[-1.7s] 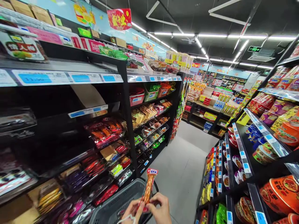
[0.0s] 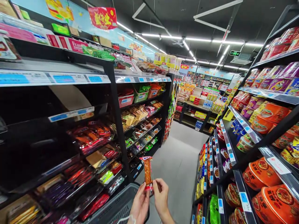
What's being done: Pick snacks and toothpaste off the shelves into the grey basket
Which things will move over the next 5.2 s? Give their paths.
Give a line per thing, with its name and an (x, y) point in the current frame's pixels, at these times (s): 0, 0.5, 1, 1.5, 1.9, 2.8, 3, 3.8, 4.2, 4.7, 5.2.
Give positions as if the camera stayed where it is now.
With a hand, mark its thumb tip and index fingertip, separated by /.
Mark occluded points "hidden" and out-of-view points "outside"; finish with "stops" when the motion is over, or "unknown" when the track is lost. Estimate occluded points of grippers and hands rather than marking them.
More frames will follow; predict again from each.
orange snack stick packet with red ends: (148, 172) (157, 169) (159, 170) (162, 172) (164, 174) (154, 177) (161, 181) (154, 179) (154, 180) (155, 179) (156, 178)
right hand: (154, 181)/(151, 185) (160, 180)/(156, 183) (164, 180)/(159, 184) (164, 183)/(161, 178) (160, 183)/(160, 179) (155, 194)/(157, 180) (163, 182)/(160, 181) (157, 184)/(156, 181) (158, 183)/(156, 181) (157, 183)/(158, 180) (157, 184)/(160, 178)

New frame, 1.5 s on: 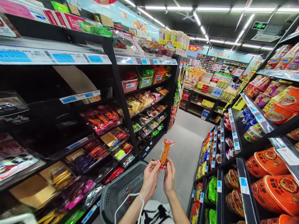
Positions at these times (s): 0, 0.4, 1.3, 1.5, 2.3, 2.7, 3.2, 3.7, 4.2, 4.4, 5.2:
orange snack stick packet with red ends: (165, 154) (167, 156) (158, 158) (164, 161) (157, 159) (158, 160) (159, 159) (160, 159) (159, 158) (158, 158) (160, 155)
left hand: (160, 164)/(158, 165) (161, 168)/(159, 164) (158, 167)/(155, 162) (162, 169)/(159, 164) (158, 166)/(152, 169) (155, 165)/(153, 168) (156, 165)/(154, 168) (159, 168)/(155, 166) (159, 166)/(153, 166) (158, 166)/(153, 167) (160, 165)/(159, 160)
right hand: (167, 163)/(165, 159) (164, 163)/(164, 160) (159, 171)/(161, 160) (166, 163)/(164, 161) (160, 163)/(159, 161) (161, 163)/(160, 161) (161, 163)/(161, 160) (161, 164)/(163, 159) (159, 164)/(160, 161) (158, 163)/(160, 160) (161, 161)/(161, 162)

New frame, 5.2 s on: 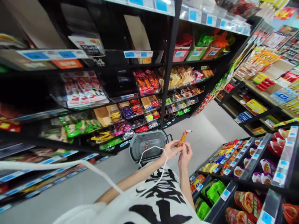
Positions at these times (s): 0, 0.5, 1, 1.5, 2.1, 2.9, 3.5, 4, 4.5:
orange snack stick packet with red ends: (184, 138) (175, 136) (168, 132) (166, 129) (151, 132) (134, 124) (136, 122) (134, 114) (144, 94)
left hand: (181, 147)/(181, 142) (173, 138)/(175, 142) (165, 133)/(170, 136) (164, 130)/(168, 130) (150, 132)/(153, 133) (133, 129)/(135, 129) (133, 127)/(135, 125) (132, 119)/(134, 116) (135, 126)/(139, 126)
right hand: (183, 145)/(182, 144) (178, 140)/(180, 139) (173, 136)/(174, 135) (172, 134)/(172, 135) (154, 137)/(155, 137) (137, 128)/(137, 128) (135, 126)/(138, 127) (135, 120)/(138, 119) (146, 100)/(149, 100)

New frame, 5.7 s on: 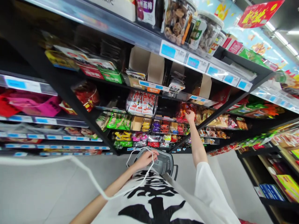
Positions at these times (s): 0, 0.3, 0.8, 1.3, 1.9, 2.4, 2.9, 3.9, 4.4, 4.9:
left hand: (157, 155)/(159, 155) (160, 160)/(161, 160) (163, 173)/(164, 173) (165, 199)/(166, 199) (171, 181)/(173, 181) (147, 187)/(149, 186) unknown
right hand: (185, 112)/(186, 111) (186, 117)/(188, 114) (187, 131)/(185, 128) (172, 169)/(170, 165) (167, 219)/(165, 211) (166, 184)/(165, 184) (164, 186)/(163, 186) (160, 182)/(162, 185) (159, 182)/(163, 185) (162, 161)/(169, 160)

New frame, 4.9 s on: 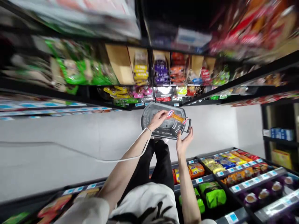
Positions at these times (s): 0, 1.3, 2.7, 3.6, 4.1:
orange snack stick packet with red ends: hidden (163, 170) (144, 186) (149, 194) (153, 198)
right hand: (181, 131)/(191, 127) (157, 207)/(160, 190) (152, 181)/(149, 176) (158, 183)/(157, 196) (168, 178)/(164, 190)

